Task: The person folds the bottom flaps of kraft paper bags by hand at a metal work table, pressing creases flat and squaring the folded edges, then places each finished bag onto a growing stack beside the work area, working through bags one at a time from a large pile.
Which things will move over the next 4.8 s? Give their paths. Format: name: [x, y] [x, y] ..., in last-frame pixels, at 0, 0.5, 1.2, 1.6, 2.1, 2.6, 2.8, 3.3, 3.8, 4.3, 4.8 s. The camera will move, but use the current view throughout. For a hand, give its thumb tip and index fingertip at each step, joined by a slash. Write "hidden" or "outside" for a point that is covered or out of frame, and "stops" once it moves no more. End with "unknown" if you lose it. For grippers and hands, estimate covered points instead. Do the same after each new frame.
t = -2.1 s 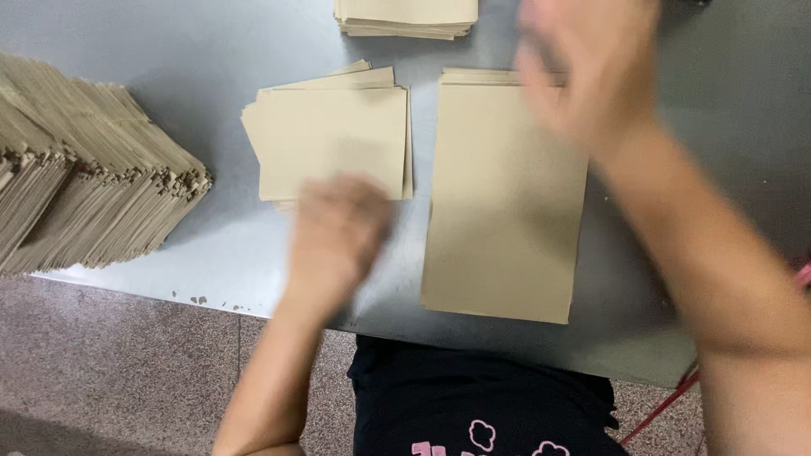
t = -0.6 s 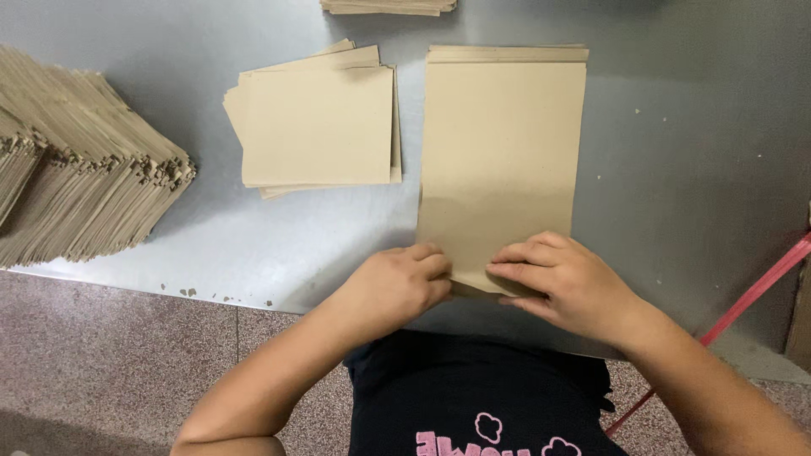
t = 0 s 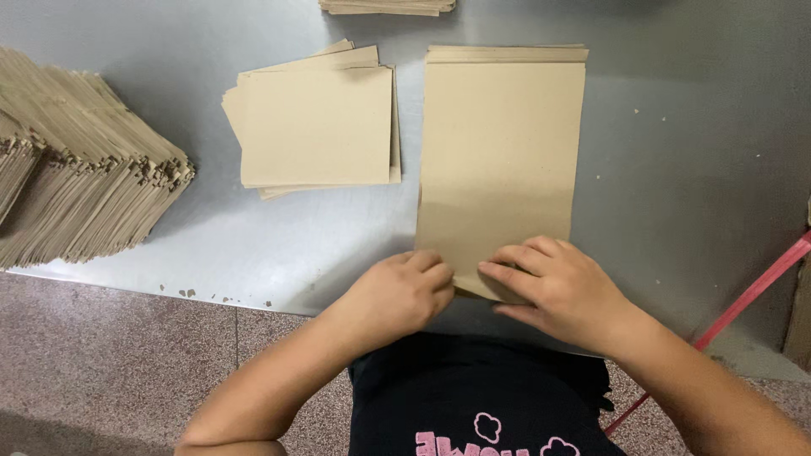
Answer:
kraft paper sheet: [499, 181] [500, 180] [507, 210] [492, 182] [489, 176] [495, 179] [495, 176] [323, 117] [323, 124] stops
left hand: [436, 305]/[440, 292] [446, 302]/[440, 288] [438, 246]/[438, 234] [438, 210]/[421, 166] [443, 211]/[437, 193] [436, 240]/[427, 208] [469, 238]/[481, 206] [287, 168]/[302, 142] [455, 291]/[455, 278] [448, 290]/[453, 278] [468, 293]/[445, 284]
right hand: [501, 310]/[484, 267] [503, 304]/[486, 270] [551, 266]/[560, 211] [542, 213]/[588, 150] [537, 198]/[560, 159] [539, 265]/[540, 229] [532, 270]/[535, 241] [508, 300]/[505, 265] [505, 298]/[501, 270] [500, 288]/[502, 268] [500, 295]/[497, 275]

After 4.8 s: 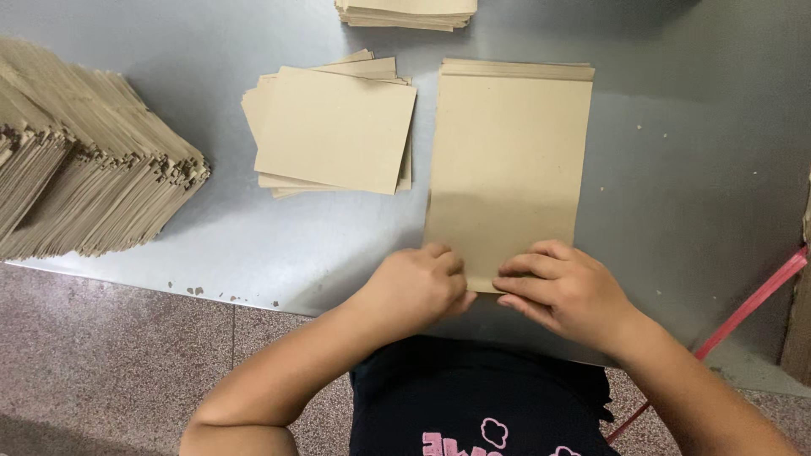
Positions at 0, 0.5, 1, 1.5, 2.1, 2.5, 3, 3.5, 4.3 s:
kraft paper sheet: [508, 185] [508, 185] [490, 203] [506, 236] [512, 297] [507, 296] [320, 143] stops
left hand: [470, 301]/[448, 291] [454, 301]/[451, 283] [476, 280]/[457, 224] [488, 257]/[483, 219] [506, 320]/[483, 320] [461, 301]/[468, 260] [348, 209]/[350, 182] [447, 302]/[448, 287] [447, 302]/[460, 279]
right hand: [502, 303]/[499, 283] [501, 307]/[500, 286] [527, 298]/[527, 284] [537, 246]/[543, 204] [532, 268]/[549, 273] [547, 269]/[568, 264] [484, 304]/[480, 270] [489, 294]/[487, 272] [490, 307]/[488, 272]

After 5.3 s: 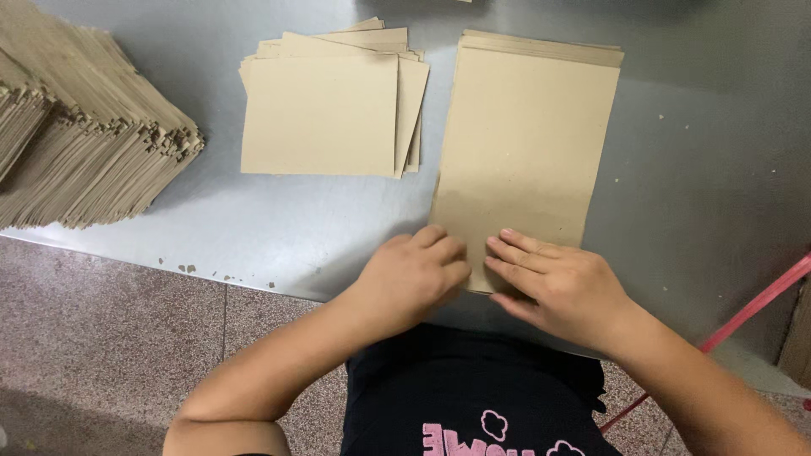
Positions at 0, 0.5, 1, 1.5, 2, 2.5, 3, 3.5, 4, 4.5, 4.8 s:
kraft paper sheet: [525, 172] [522, 160] [521, 232] [513, 238] [521, 239] [506, 302] [570, 277] [299, 94] [267, 68] stops
left hand: [454, 292]/[460, 273] [466, 267]/[456, 236] [503, 253]/[497, 216] [482, 240]/[475, 223] [490, 260]/[470, 240] [514, 317]/[510, 309] [478, 309]/[460, 292] [296, 158]/[310, 130] [456, 293]/[470, 275] [452, 280]/[457, 268] [463, 255]/[457, 245]
right hand: [495, 294]/[491, 262] [497, 280]/[495, 257] [554, 241]/[573, 191] [579, 228]/[585, 195] [557, 239]/[561, 215] [504, 289]/[530, 278] [674, 240]/[705, 232] [485, 293]/[482, 264] [491, 294]/[486, 260] [490, 295]/[485, 260] [501, 275]/[491, 252]

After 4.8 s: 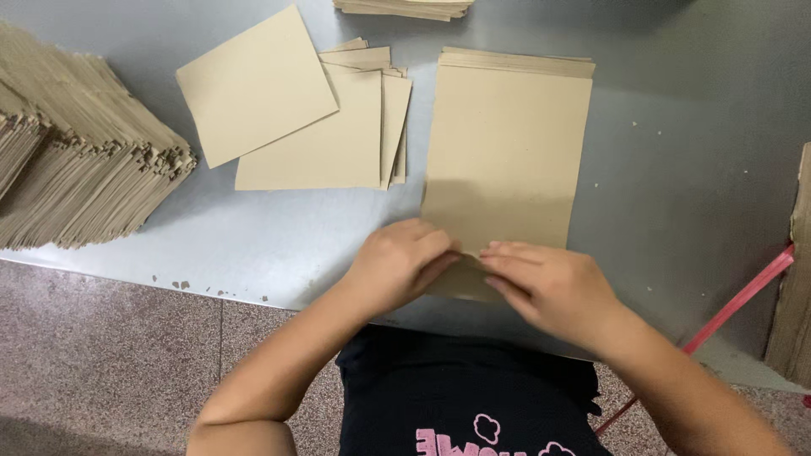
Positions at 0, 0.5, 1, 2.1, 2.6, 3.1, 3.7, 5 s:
kraft paper sheet: [506, 167] [504, 178] [503, 179] [497, 197] [492, 192] [497, 199] [504, 200] [278, 80]
bunch of folded kraft papers: [337, 129] [337, 129] [337, 129] [337, 129] [337, 129] [337, 129] [337, 129] [322, 147]
left hand: [454, 262]/[448, 253] [435, 307]/[455, 294] [441, 305]/[450, 287] [424, 265]/[450, 234] [442, 218]/[431, 172] [448, 218]/[448, 205] [457, 246]/[451, 200] [272, 141]/[259, 104]
right hand: [493, 281]/[482, 259] [505, 287]/[491, 269] [504, 294]/[488, 271] [546, 308]/[517, 277] [544, 237]/[563, 187] [559, 228]/[564, 199] [488, 277]/[487, 243] [499, 308]/[497, 280]

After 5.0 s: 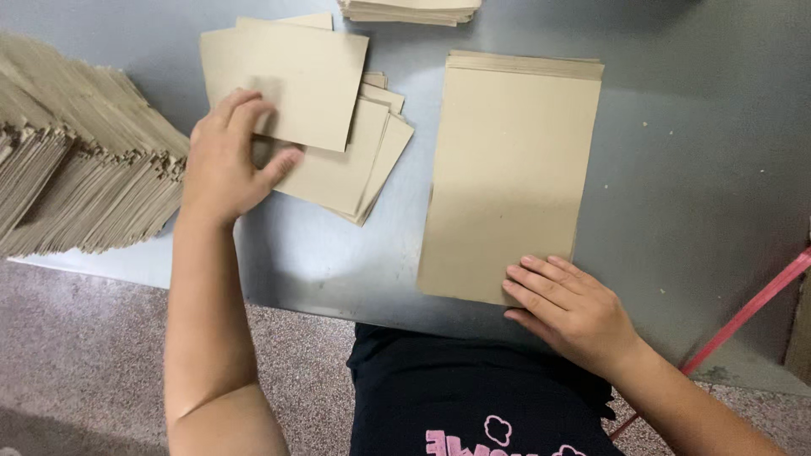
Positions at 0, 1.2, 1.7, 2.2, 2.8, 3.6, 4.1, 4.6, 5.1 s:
bunch of folded kraft papers: [332, 152] [449, 232] [574, 213] [596, 230] [534, 289] [514, 254] [566, 244] [396, 28] outside
left hand: [283, 146]/[270, 111] [338, 209]/[341, 188] [364, 190]/[372, 130] [474, 281]/[494, 237] [524, 339]/[495, 227] [490, 306]/[469, 257] [494, 290]/[492, 273] [344, 118]/[355, 135] outside
right hand: [509, 311]/[507, 282] [495, 255]/[528, 159] [597, 210]/[603, 178] [610, 246]/[637, 220] [544, 326]/[552, 268] [506, 306]/[517, 271] [451, 314]/[492, 291] [614, 236]/[649, 202] [489, 311]/[488, 273]

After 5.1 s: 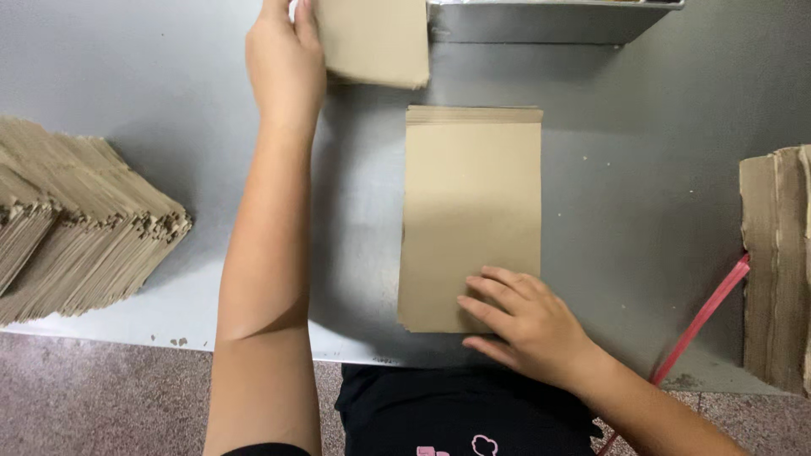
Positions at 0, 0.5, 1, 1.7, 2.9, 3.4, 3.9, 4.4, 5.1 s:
kraft paper sheet: [471, 225] [473, 221] [479, 215] [478, 214] [480, 212] [533, 251] [504, 244] [463, 229] [468, 252]
left hand: [306, 0]/[303, 11] [349, 89]/[321, 43] [429, 333]/[438, 322] [431, 333]/[437, 315] [462, 300]/[402, 219] [472, 276]/[480, 208] [481, 267]/[485, 233] [437, 236]/[432, 208] [438, 233]/[447, 225]
right hand: [472, 337]/[467, 300] [475, 327]/[470, 300] [480, 337]/[471, 294] [484, 337]/[472, 293] [505, 301]/[497, 286] [542, 301]/[535, 277] [541, 245]/[545, 211] [508, 226]/[496, 207] [518, 236]/[508, 205]

